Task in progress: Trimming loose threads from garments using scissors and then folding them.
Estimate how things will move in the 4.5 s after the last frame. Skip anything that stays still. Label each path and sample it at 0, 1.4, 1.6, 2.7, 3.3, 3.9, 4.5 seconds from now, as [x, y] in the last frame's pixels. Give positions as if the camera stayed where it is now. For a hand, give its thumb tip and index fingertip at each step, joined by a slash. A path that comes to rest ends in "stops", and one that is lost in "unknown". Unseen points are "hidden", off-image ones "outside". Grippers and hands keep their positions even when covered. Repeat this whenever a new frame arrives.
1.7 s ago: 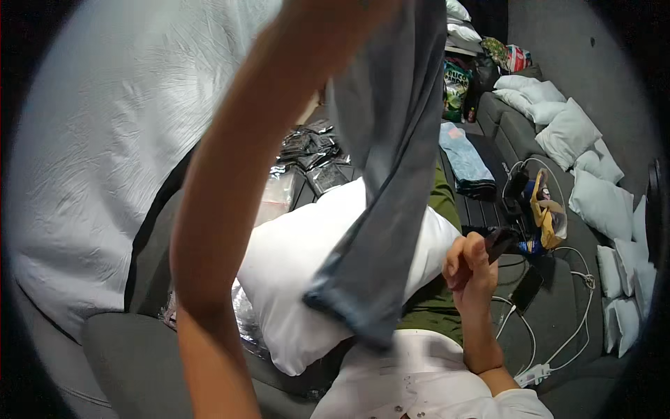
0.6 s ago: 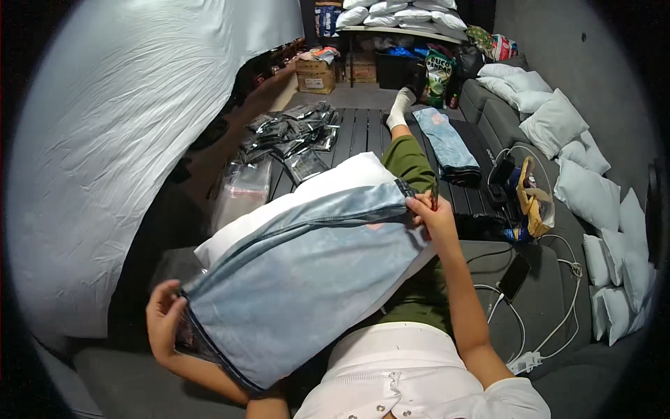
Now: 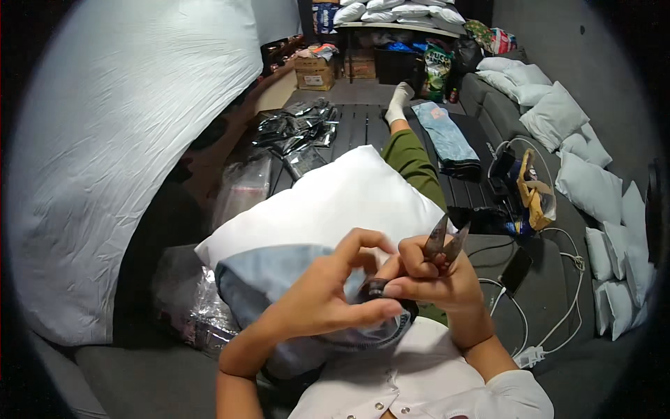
light blue garment with dark trim: [309, 293] [306, 316] stops
red-handled thread snips: [440, 251] [411, 253] [394, 273] [398, 305] [396, 302] [399, 314] [395, 301]
left hand: [395, 303]/[392, 247] [371, 305]/[370, 288] [360, 314]/[362, 294] [360, 311]/[351, 305] [358, 304]/[352, 299] [360, 302]/[357, 296] [364, 310]/[361, 303]
right hand: [387, 292]/[433, 274] [375, 280]/[405, 276] [366, 299]/[395, 290] [375, 337]/[405, 302] [375, 326]/[410, 302] [374, 347]/[410, 315] [377, 319]/[403, 291]

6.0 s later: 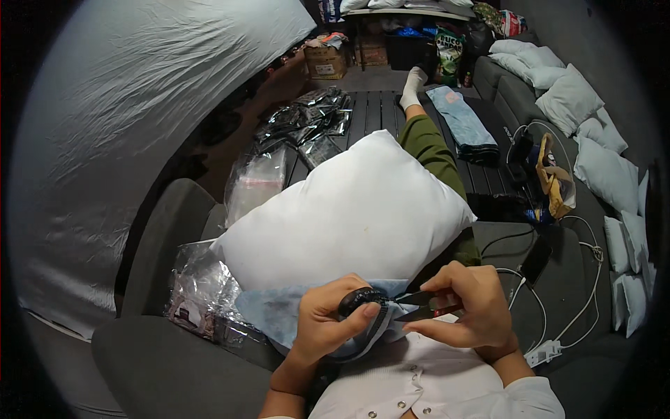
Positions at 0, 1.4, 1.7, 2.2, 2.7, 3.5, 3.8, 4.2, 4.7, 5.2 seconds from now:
light blue garment with dark trim: [319, 314] [322, 315] [324, 316] [323, 316] [324, 316] [323, 317] [324, 314] [325, 317] [340, 321] [342, 318]
red-handled thread snips: [427, 305] [421, 305] [443, 297] [421, 305] [421, 302] [434, 293] [431, 307] [423, 299] [421, 294] [431, 277]
left hand: [377, 306]/[370, 307] [380, 306]/[377, 309] [382, 305]/[376, 309] [379, 304]/[373, 312] [376, 300]/[373, 310] [376, 310]/[386, 308] [367, 316]/[381, 321] [371, 314]/[379, 320] [364, 311]/[370, 321] [375, 319]/[385, 318]
right hand: [408, 330]/[435, 292] [408, 324]/[430, 300] [419, 312]/[444, 291] [407, 322]/[430, 299] [409, 319]/[432, 297] [413, 324]/[435, 288] [416, 336]/[427, 313] [410, 323]/[417, 309] [422, 320]/[402, 296] [416, 310]/[408, 304]

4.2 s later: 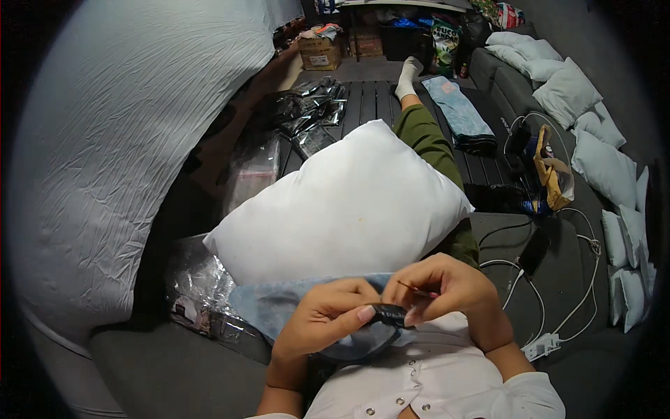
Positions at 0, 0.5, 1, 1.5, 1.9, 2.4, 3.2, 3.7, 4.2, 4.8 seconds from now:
light blue garment with dark trim: [319, 312] [334, 316] [336, 313] [335, 317] [329, 314] [325, 312] stops
red-handled thread snips: [421, 292] [418, 288] [428, 270] [414, 271] [417, 258] [405, 299] [396, 296] [406, 293] [409, 295] [400, 301]
left hand: [366, 308]/[375, 314] [359, 306]/[365, 315] [370, 313]/[381, 312] [366, 323]/[375, 316] [366, 330]/[371, 321] [363, 306]/[372, 306] [363, 288]/[364, 296] [362, 286]/[357, 302] [358, 290]/[359, 306] [362, 295]/[370, 302]
right hand: [407, 318]/[414, 303] [419, 315]/[399, 290] [413, 304]/[405, 298] [399, 303]/[392, 296] [407, 279]/[392, 280] [388, 326]/[401, 286] [386, 314]/[413, 288] [392, 310]/[414, 287] [394, 317]/[412, 286] [388, 322]/[408, 294]

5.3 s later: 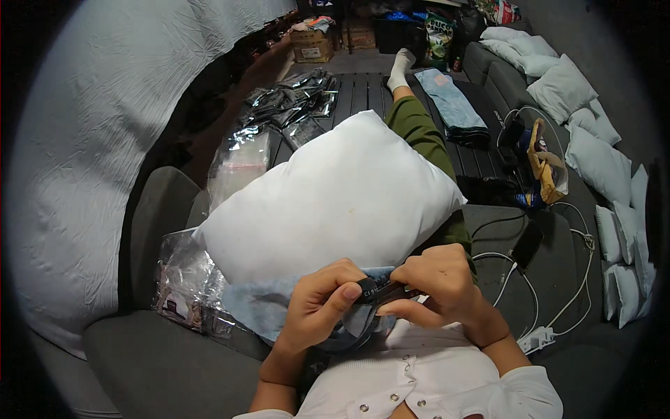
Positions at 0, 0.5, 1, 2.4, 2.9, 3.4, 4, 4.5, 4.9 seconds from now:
light blue garment with dark trim: [314, 307] [319, 307] [328, 306] [301, 312] [302, 310] [302, 312] [302, 312] [296, 316] [309, 311]
red-handled thread snips: [393, 292] [449, 281] hidden hidden hidden [602, 346] [399, 277] [396, 280] [409, 284]
left hand: [354, 288]/[362, 295] [347, 283]/[358, 295] [341, 284]/[356, 293] [327, 267]/[342, 282] [353, 291]/[321, 295] [345, 264]/[351, 245] [349, 267]/[348, 240] [335, 275]/[336, 243] [353, 274]/[355, 241]
right hand: [382, 310]/[403, 286] [458, 330]/[423, 284] [587, 395]/outside unknown

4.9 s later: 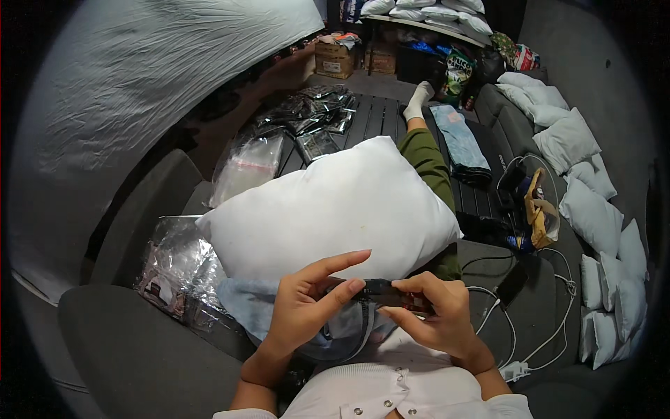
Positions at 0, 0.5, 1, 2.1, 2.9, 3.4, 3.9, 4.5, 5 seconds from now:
red-handled thread snips: [403, 300] [394, 301] [403, 301] [393, 305] [390, 306] [386, 306] stops
left hand: [356, 285]/[359, 256] [351, 289]/[354, 258] [352, 291]/[353, 261] [358, 294]/[359, 260] [360, 292]/[366, 262] [360, 294]/[366, 271] [361, 294]/[368, 273] stops
right hand: [386, 310]/[401, 289] [383, 310]/[395, 294] [390, 314]/[404, 292] [383, 316]/[396, 296] [384, 315]/[395, 297] [387, 316]/[396, 299] stops

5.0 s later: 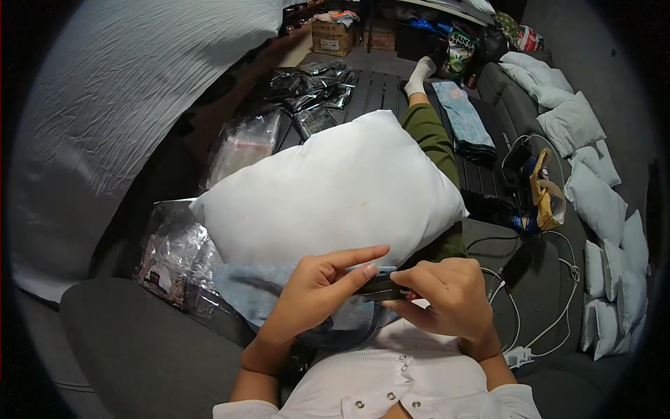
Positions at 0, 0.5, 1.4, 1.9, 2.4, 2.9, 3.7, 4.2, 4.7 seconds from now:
red-handled thread snips: [395, 292] [393, 289] [391, 290] [393, 292] [411, 298] [417, 292] [408, 276] [410, 285] [423, 292]
left hand: [373, 270]/[384, 251] [372, 269]/[384, 253] [370, 269]/[381, 254] [368, 269]/[378, 252] [368, 270]/[378, 252] [363, 259]/[376, 237] [365, 260]/[373, 232] [358, 263]/[367, 233] [353, 273]/[367, 231]
right hand: [396, 300]/[409, 287] [397, 299]/[409, 285] [394, 299]/[404, 284] [393, 301]/[404, 285] [396, 310]/[410, 287] [384, 301]/[405, 277] [386, 275]/[413, 264] [385, 284]/[398, 272] [394, 301]/[397, 289]

